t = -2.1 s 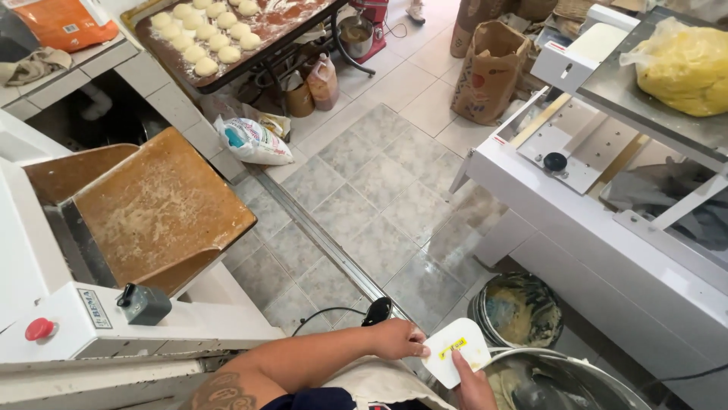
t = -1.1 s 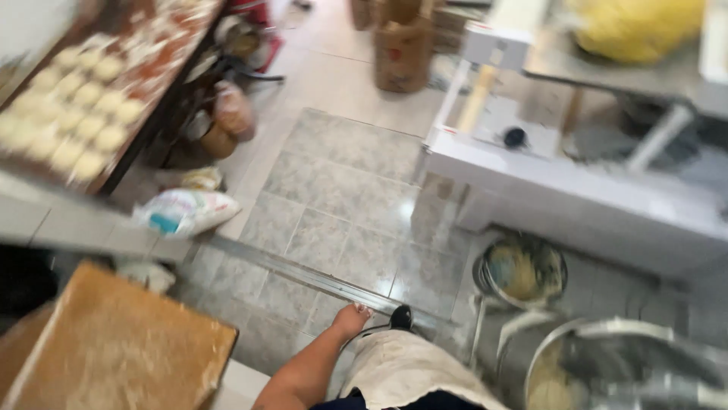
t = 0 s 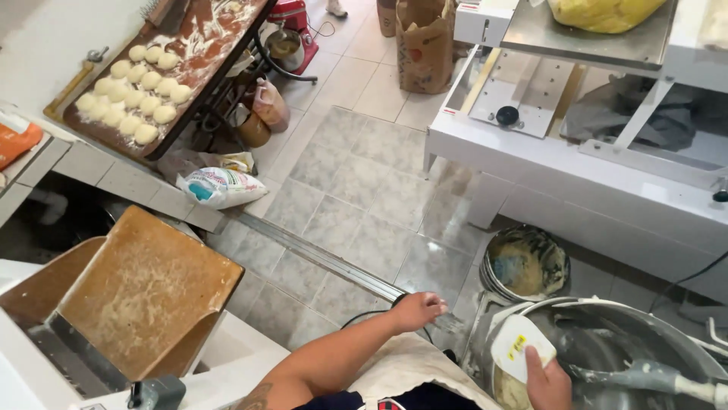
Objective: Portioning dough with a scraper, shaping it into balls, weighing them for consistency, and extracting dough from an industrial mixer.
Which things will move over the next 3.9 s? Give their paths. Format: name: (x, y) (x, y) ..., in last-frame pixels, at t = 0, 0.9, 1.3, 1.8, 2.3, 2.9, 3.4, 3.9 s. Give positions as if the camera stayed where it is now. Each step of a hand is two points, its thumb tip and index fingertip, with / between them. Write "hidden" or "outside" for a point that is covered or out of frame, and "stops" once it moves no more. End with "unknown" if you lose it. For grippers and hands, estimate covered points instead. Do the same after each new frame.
white plastic dough scraper: (521, 346) (559, 389) (561, 376) (535, 337) (529, 342) (521, 347) (543, 345) hidden
large lump of dough: (512, 389) (512, 389) (512, 389) (512, 389) (512, 389) (532, 380) (539, 374) (503, 390)
left hand: (444, 307)/(442, 309) (488, 317)/(480, 306) (547, 322)/(536, 314) (550, 321)/(536, 312) (547, 321)/(535, 313) (549, 321)/(537, 314) (548, 319)/(538, 312) (552, 325)/(548, 306)
right hand: (532, 347)/(537, 357) (559, 395)/(559, 393) (561, 396)/(565, 378) (539, 352)/(537, 357) (557, 331)/(551, 341) (515, 350)/(517, 362) (546, 361)/(548, 354) (516, 370)/(517, 372)

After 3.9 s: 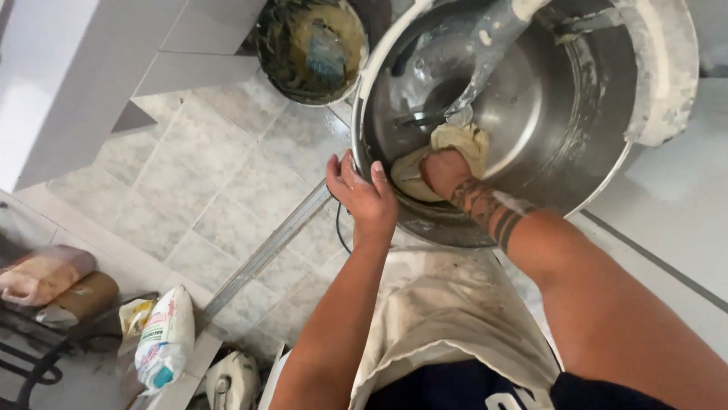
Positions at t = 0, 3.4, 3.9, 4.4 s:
large lump of dough: (441, 162) outside outside outside
right hand: (426, 157)/(428, 154) outside outside unknown

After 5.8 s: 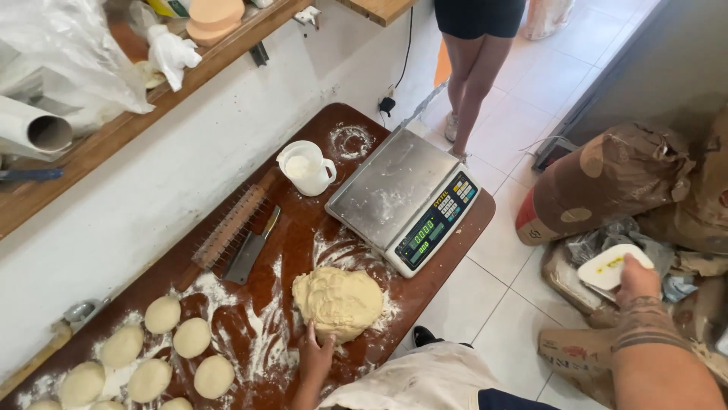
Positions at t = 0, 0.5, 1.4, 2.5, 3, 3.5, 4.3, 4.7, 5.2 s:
white plastic dough scraper: (612, 266) (499, 409) (479, 361) (523, 319) (548, 239) (492, 316) (410, 317) (349, 271) (305, 230)
left hand: (330, 333)/(311, 321) (318, 373)/(315, 364) (322, 384)/(316, 377) (339, 304)/(326, 305) (329, 302)/(300, 302) (340, 323)/(314, 306) (260, 392)/(256, 386) (287, 392)/(284, 385) (309, 388)/(305, 384)
right hand: (629, 250)/(633, 268) (493, 395)/(502, 401) (474, 344)/(481, 357) (514, 298)/(516, 306) (545, 229)/(558, 243) (483, 302)/(501, 312) (405, 303)/(423, 315) (353, 268)/(359, 275) (333, 243)/(333, 247)

